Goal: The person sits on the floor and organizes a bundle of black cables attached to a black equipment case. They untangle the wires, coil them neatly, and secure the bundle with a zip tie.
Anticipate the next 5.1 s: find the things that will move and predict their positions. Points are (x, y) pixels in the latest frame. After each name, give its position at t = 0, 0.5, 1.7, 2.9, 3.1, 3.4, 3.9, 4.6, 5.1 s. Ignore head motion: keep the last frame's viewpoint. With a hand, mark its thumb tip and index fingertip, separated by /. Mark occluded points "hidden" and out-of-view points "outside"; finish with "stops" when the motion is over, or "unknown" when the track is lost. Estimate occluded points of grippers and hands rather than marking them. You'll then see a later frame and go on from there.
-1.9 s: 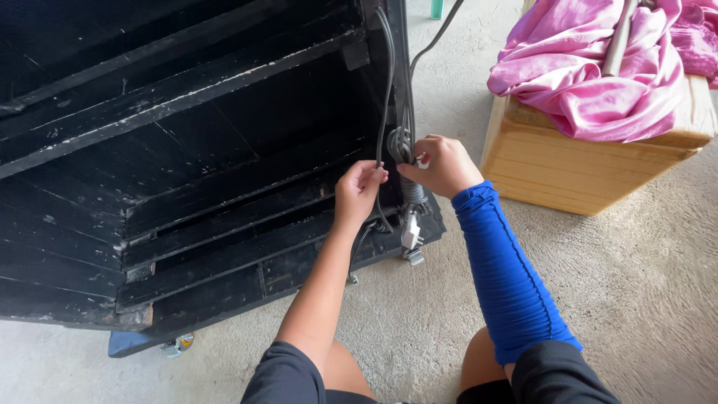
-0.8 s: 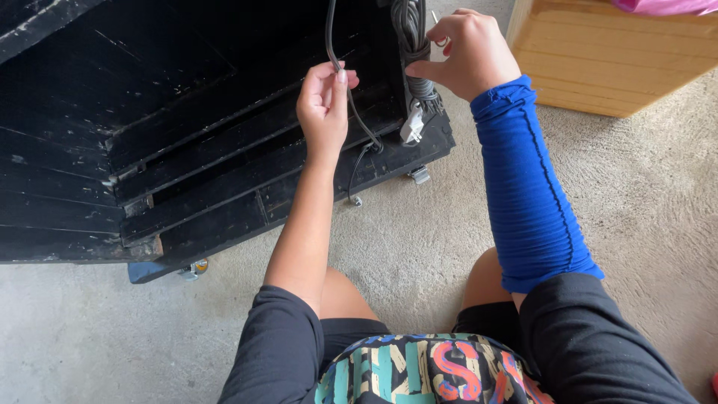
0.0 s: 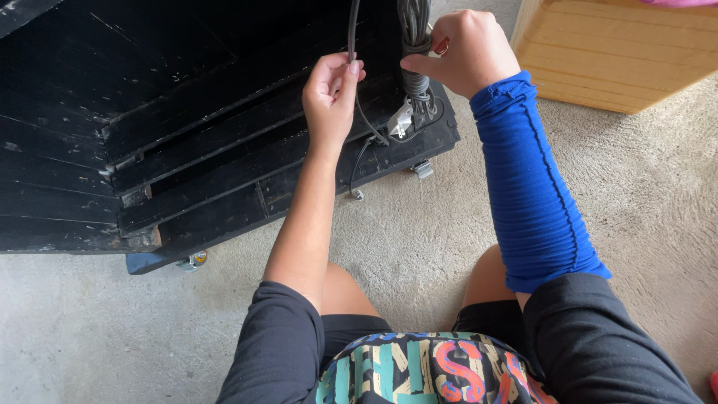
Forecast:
coiled gray extension cord with white socket: (415, 70) (409, 51) (426, 70) (169, 49) (220, 92) (236, 143) (330, 149) (222, 136) (230, 130)
small metal screw hook: (439, 42) hidden hidden (223, 34) (263, 56) hidden hidden hidden hidden
left hand: (356, 63)/(356, 58) (384, 67)/(377, 50) (331, 83)/(328, 75) (179, 67)/(172, 32) (209, 84)/(235, 68) (201, 108)/(261, 119) (360, 190)/(353, 173) (243, 175)/(254, 174) (253, 171)/(263, 169)
right hand: (409, 62)/(440, 48) (414, 39)/(429, 30) (413, 61)/(464, 47) (223, 52)/(220, 45) (270, 62)/(267, 56) (280, 84)/(268, 87) (320, 105)/(332, 100) (322, 236)/(315, 188) (322, 241)/(341, 209)

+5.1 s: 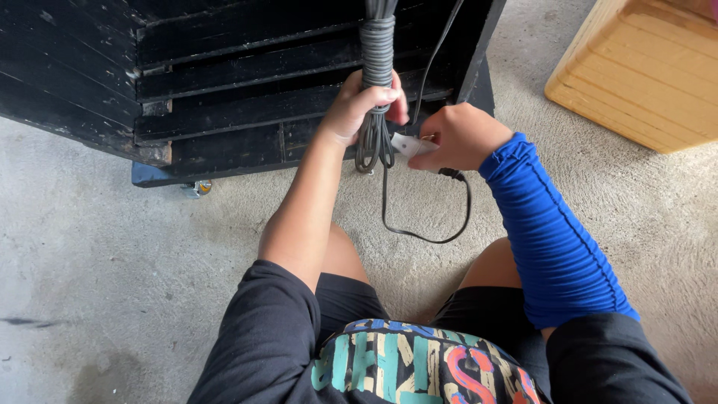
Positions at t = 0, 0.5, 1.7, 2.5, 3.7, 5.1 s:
coiled gray extension cord with white socket: (377, 58) (403, 46) (435, 84) (421, 53) (438, 28) (439, 24)
left hand: (392, 93)/(393, 96) (407, 72)/(408, 70) (444, 127)/(434, 99) (398, 94)/(419, 105) (444, 54)/(432, 31) (439, 63)/(427, 40)
right hand: (416, 168)/(432, 148) (416, 148)/(435, 130) (451, 51)/(448, 51) (469, 35)/(448, 75) (477, 69)/(500, 48) (507, 10)/(508, 15)

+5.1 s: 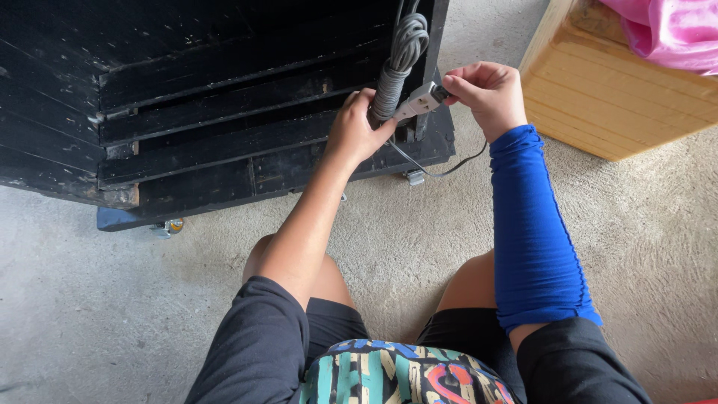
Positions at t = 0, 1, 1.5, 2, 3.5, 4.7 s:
coiled gray extension cord with white socket: (389, 90) (377, 87) (361, 84) (395, 112) (408, 102) (396, 91)
left hand: (393, 121)/(380, 102) (385, 129)/(381, 114) (389, 121)/(381, 119) (405, 138)/(394, 129) (424, 109)/(411, 84) (408, 85)/(407, 78)
right hand: (448, 78)/(450, 81) (460, 92)/(458, 106) (387, 160)/(392, 148) (395, 161)/(408, 149) (410, 97)/(430, 94) (466, 49)/(472, 51)

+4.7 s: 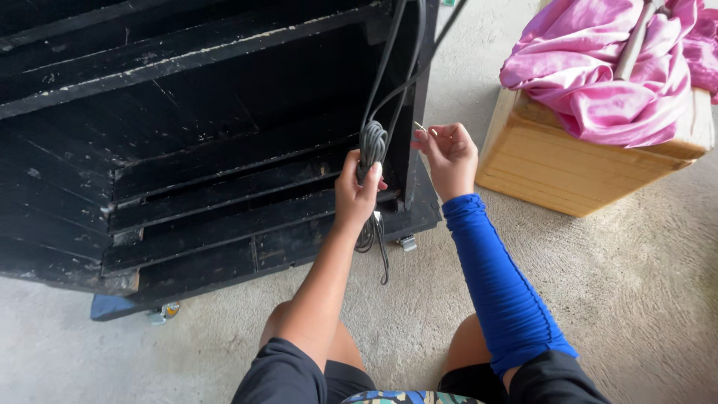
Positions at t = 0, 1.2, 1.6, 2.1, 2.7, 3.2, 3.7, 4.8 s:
coiled gray extension cord with white socket: (369, 168) (345, 164) (350, 164) (349, 164) (346, 165) (347, 167) (346, 168) (370, 149)
small metal screw hook: (424, 130) (391, 108) (402, 106) (392, 108) (391, 111) (390, 114) hidden (392, 122)
left hand: (379, 163)/(378, 157) (356, 165)/(355, 156) (360, 166)/(359, 157) (360, 167)/(358, 157) (356, 169)/(356, 160) (356, 170)/(355, 161) (355, 173)/(355, 163) (381, 147)/(362, 130)
right hand: (425, 132)/(431, 133) (391, 110)/(396, 117) (403, 108)/(409, 119) (389, 113)/(396, 121) (391, 113)/(396, 124) (389, 116)/(393, 127) (387, 121)/(391, 127) (392, 128)/(391, 133)

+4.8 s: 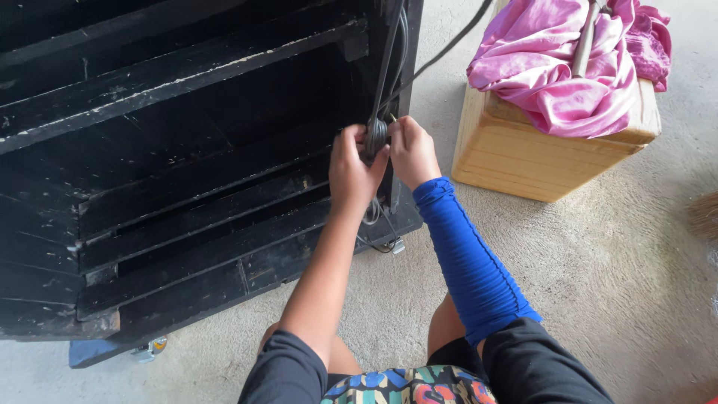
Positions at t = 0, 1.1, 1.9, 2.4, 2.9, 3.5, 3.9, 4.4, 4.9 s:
coiled gray extension cord with white socket: (375, 151) (366, 166) (360, 177) (353, 179) (351, 180) (350, 185) stops
small metal screw hook: (394, 119) (395, 118) (394, 123) (387, 130) (385, 127) (383, 130) (381, 132) (386, 137) (381, 141)
left hand: (387, 148)/(364, 131) (378, 111)/(377, 81) (376, 122)/(375, 90) (369, 124)/(368, 85) (366, 124)/(367, 93) (367, 128)/(365, 95) (366, 128)/(365, 95) (365, 128)/(367, 96) (364, 130)/(367, 103)
right hand: (395, 125)/(394, 131) (396, 117)/(391, 131) (395, 126)/(386, 133) (388, 134)/(392, 144) (384, 126)/(383, 136) (383, 133)/(376, 138) (384, 129)/(382, 136) (391, 139)/(380, 145) (378, 151)/(394, 148)

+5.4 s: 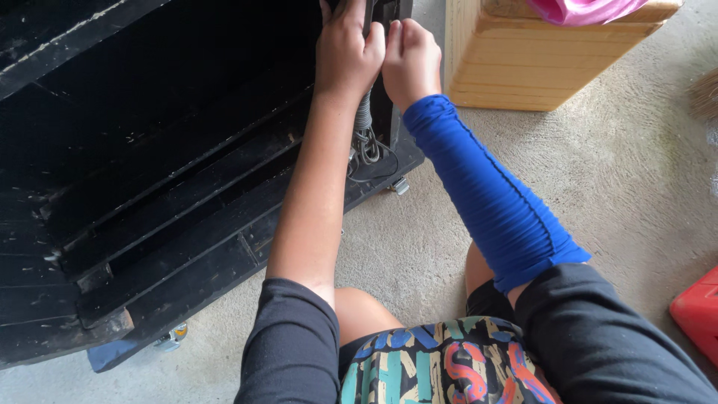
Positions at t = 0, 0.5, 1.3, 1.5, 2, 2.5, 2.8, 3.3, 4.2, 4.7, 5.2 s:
left hand: (371, 21)/outside (370, 21)/outside (373, 22)/outside (370, 21)/outside (367, 24)/outside (368, 26)/outside (371, 25)/outside (372, 24)/outside (369, 24)/outside (371, 25)/(371, 1) (371, 26)/outside
right hand: (395, 16)/(397, 36) (407, 24)/(392, 47) (397, 26)/(390, 44) (400, 23)/(389, 43) (405, 35)/(400, 61) (396, 52)/(420, 50) (398, 37)/(407, 47) (407, 31)/(393, 50) (394, 35)/(398, 45) (397, 24)/(394, 44) (405, 55)/(407, 49)

